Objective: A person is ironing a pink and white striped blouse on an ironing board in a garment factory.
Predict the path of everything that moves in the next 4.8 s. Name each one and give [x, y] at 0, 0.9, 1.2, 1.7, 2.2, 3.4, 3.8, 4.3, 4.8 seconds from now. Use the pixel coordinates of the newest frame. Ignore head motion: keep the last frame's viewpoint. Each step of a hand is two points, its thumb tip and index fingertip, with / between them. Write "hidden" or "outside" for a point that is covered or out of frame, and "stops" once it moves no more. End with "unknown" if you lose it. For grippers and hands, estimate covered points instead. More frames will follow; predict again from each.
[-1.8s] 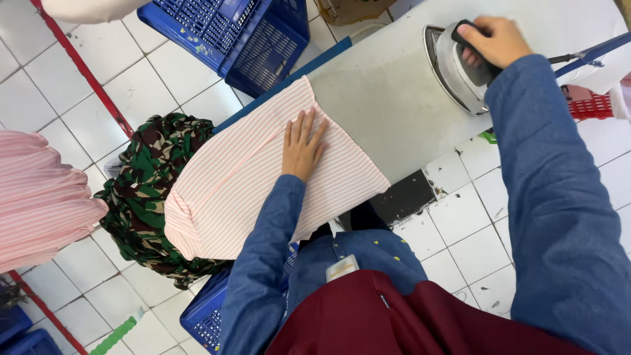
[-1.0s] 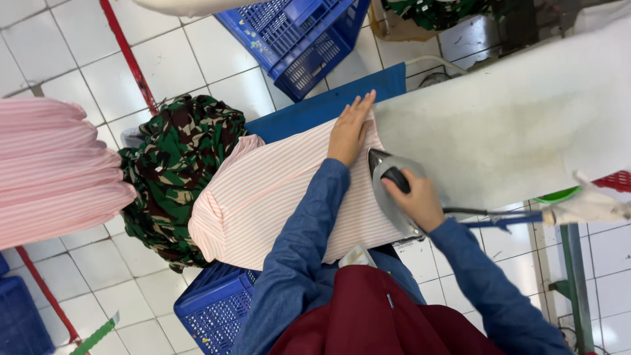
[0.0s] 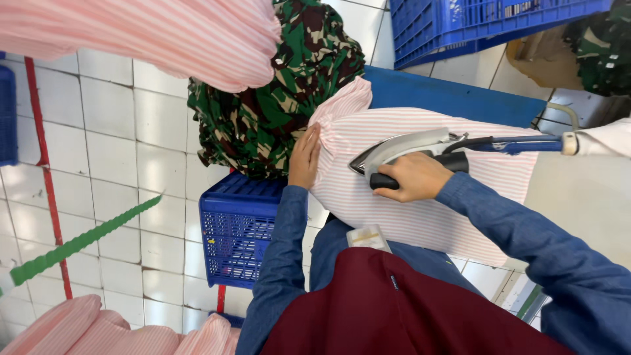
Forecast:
steam iron with black handle: [404, 160] outside stops
pink and white striped blouse: [419, 187] [415, 181] [409, 176] [413, 178] [424, 171] [429, 185] [438, 178] [440, 176] [437, 167]
left hand: [320, 148]/[323, 128] [318, 149]/[321, 131] [319, 137]/[315, 134] [327, 267]/[325, 259] [307, 146]/[312, 144] [318, 147]/[323, 147] [319, 185]/[311, 164] [349, 208]/[334, 211] [323, 189]/[314, 170]
right hand: [381, 199]/[388, 184] outside [506, 197]/[512, 201] [509, 303]/[520, 306] [539, 201]/[537, 208] [339, 204]/[341, 204] [457, 234]/[478, 217] [489, 269]/[513, 255] outside

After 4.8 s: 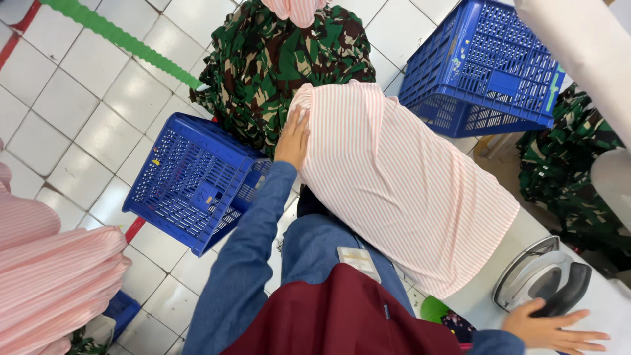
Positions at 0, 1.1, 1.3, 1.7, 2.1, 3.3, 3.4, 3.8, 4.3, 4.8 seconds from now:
steam iron with black handle: [540, 281] [326, 169] [322, 154] [341, 142] [328, 128] [342, 183] [339, 182] [350, 225] [390, 322] [416, 322]
pink and white striped blouse: [402, 182] [402, 182] [402, 182] [402, 182] [402, 182] [402, 182] [402, 182] [402, 182] [386, 167] [385, 172]
left hand: [306, 133]/[307, 113] [295, 105]/[306, 92] [296, 104]/[309, 93] [300, 129]/[296, 110] [286, 116]/[293, 106] [297, 98]/[305, 90] [300, 97]/[307, 89] [308, 96]/[316, 86] [438, 254]/[463, 252] [471, 217]/[492, 217]
right hand: [543, 302]/[582, 309] [305, 172]/[320, 179] [301, 156]/[318, 165] [334, 136]/[340, 148] [307, 120]/[328, 126] [323, 180]/[338, 183] [316, 186]/[332, 185] [329, 225]/[341, 225] [393, 311]/[381, 331] [413, 316]/[402, 327]

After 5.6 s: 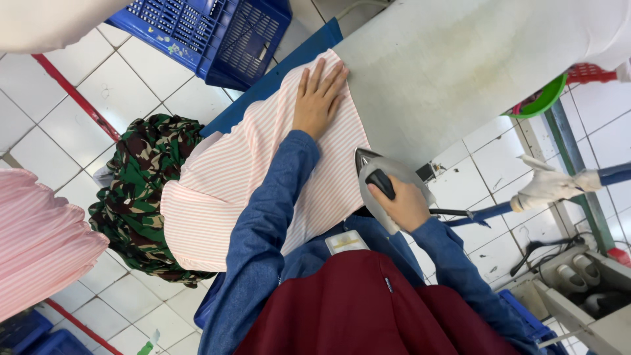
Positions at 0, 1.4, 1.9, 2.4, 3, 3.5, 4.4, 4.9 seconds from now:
steam iron with black handle: [388, 189] [290, 175] [280, 198] [363, 159] [332, 126] [257, 160] [461, 39] [461, 39]
pink and white striped blouse: [261, 168] [267, 176] [267, 176] [266, 188] [280, 183] [280, 183] [276, 182] [266, 186]
left hand: [344, 99]/[349, 74] [180, 222]/[171, 209] [197, 180]/[196, 166] [314, 91]/[327, 75] [213, 182]/[212, 163] [163, 207]/[155, 196] [239, 282]/[240, 285] [248, 258]/[237, 251]
right hand: [371, 190]/[385, 202] [282, 215]/[282, 198] [264, 236]/[273, 219] [348, 177]/[360, 165] [322, 154]/[333, 148] [236, 179]/[253, 171] [404, 191]/[414, 194] [470, 106]/[495, 78]

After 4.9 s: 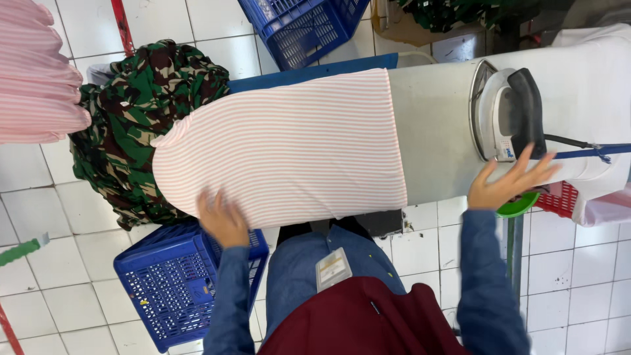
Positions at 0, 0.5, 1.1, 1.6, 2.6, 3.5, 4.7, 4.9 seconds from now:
steam iron with black handle: [506, 112] [444, 175] [396, 120] [349, 166] [288, 137] [468, 120] stops
pink and white striped blouse: [286, 150] [286, 150] [286, 150] [286, 150] [286, 150] [300, 158] [292, 154] [295, 151]
left hand: [231, 210]/[223, 198] [390, 89]/[391, 64] [385, 67]/[377, 60] [188, 174]/[171, 158] [156, 179]/[162, 168] [167, 212]/[160, 208] [175, 159]/[171, 144] [181, 154]/[170, 138]
right hand: [492, 166]/[522, 153] [433, 176]/[448, 172] [395, 97]/[400, 114] [341, 186]/[350, 177] [279, 143]/[288, 138] [422, 168]/[433, 177] [213, 144]/[201, 125] [219, 143]/[208, 119]

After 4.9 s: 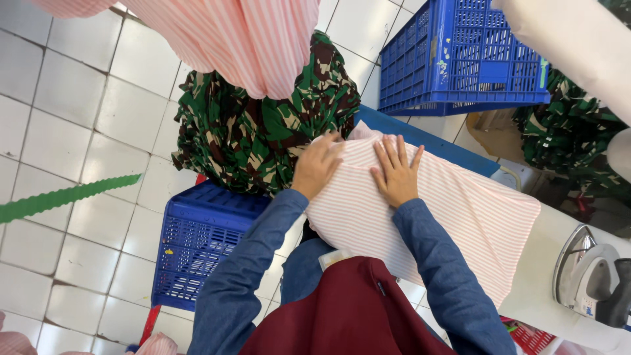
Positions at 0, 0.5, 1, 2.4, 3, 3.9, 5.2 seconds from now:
steam iron with black handle: [592, 278] [598, 275] [507, 258] [353, 201] [381, 228] [406, 212] [609, 307]
left hand: [345, 163]/[346, 145] [388, 186]/[386, 160] [320, 165]/[321, 160] [281, 175]/[298, 164] [384, 164]/[373, 158] [372, 146]/[376, 143] [352, 199]/[350, 184]
right hand: [377, 171]/[381, 147] [619, 276]/outside [521, 244]/[524, 270] [340, 238]/[350, 221] [369, 246]/[377, 245] [390, 222]/[395, 233] [589, 283]/[580, 307]

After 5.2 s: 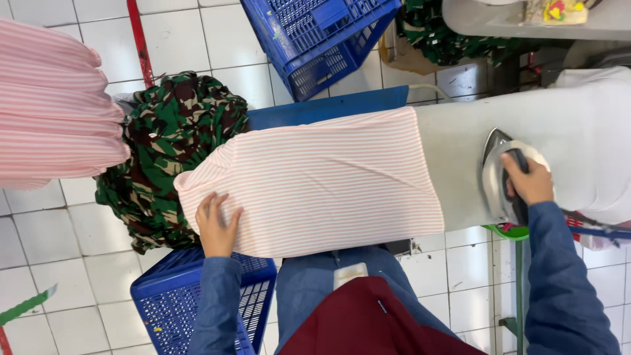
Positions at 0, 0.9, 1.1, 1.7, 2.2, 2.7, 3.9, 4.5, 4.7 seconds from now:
steam iron with black handle: [511, 177] [508, 179] [508, 179] [514, 168] [389, 168] [308, 192] [485, 171] [512, 156] [512, 156]
pink and white striped blouse: [315, 185] [289, 181] [291, 188] [287, 187] [287, 187] [287, 187] [287, 187] [291, 185] [293, 197]
left hand: [237, 212]/[227, 200] [239, 222]/[234, 202] [238, 183]/[226, 158] [351, 203]/[345, 184] [324, 195]/[309, 172] [224, 195]/[206, 174] [185, 198]/[184, 186] [209, 261]/[201, 243] [222, 290]/[217, 273]
right hand: [506, 159]/[512, 186] [364, 206]/[369, 187] [353, 163]/[361, 137] [521, 143]/[527, 163] [384, 191]/[400, 175] [307, 220]/[323, 205] [509, 138]/[506, 167] [384, 256]/[392, 265] [383, 265]/[391, 275]

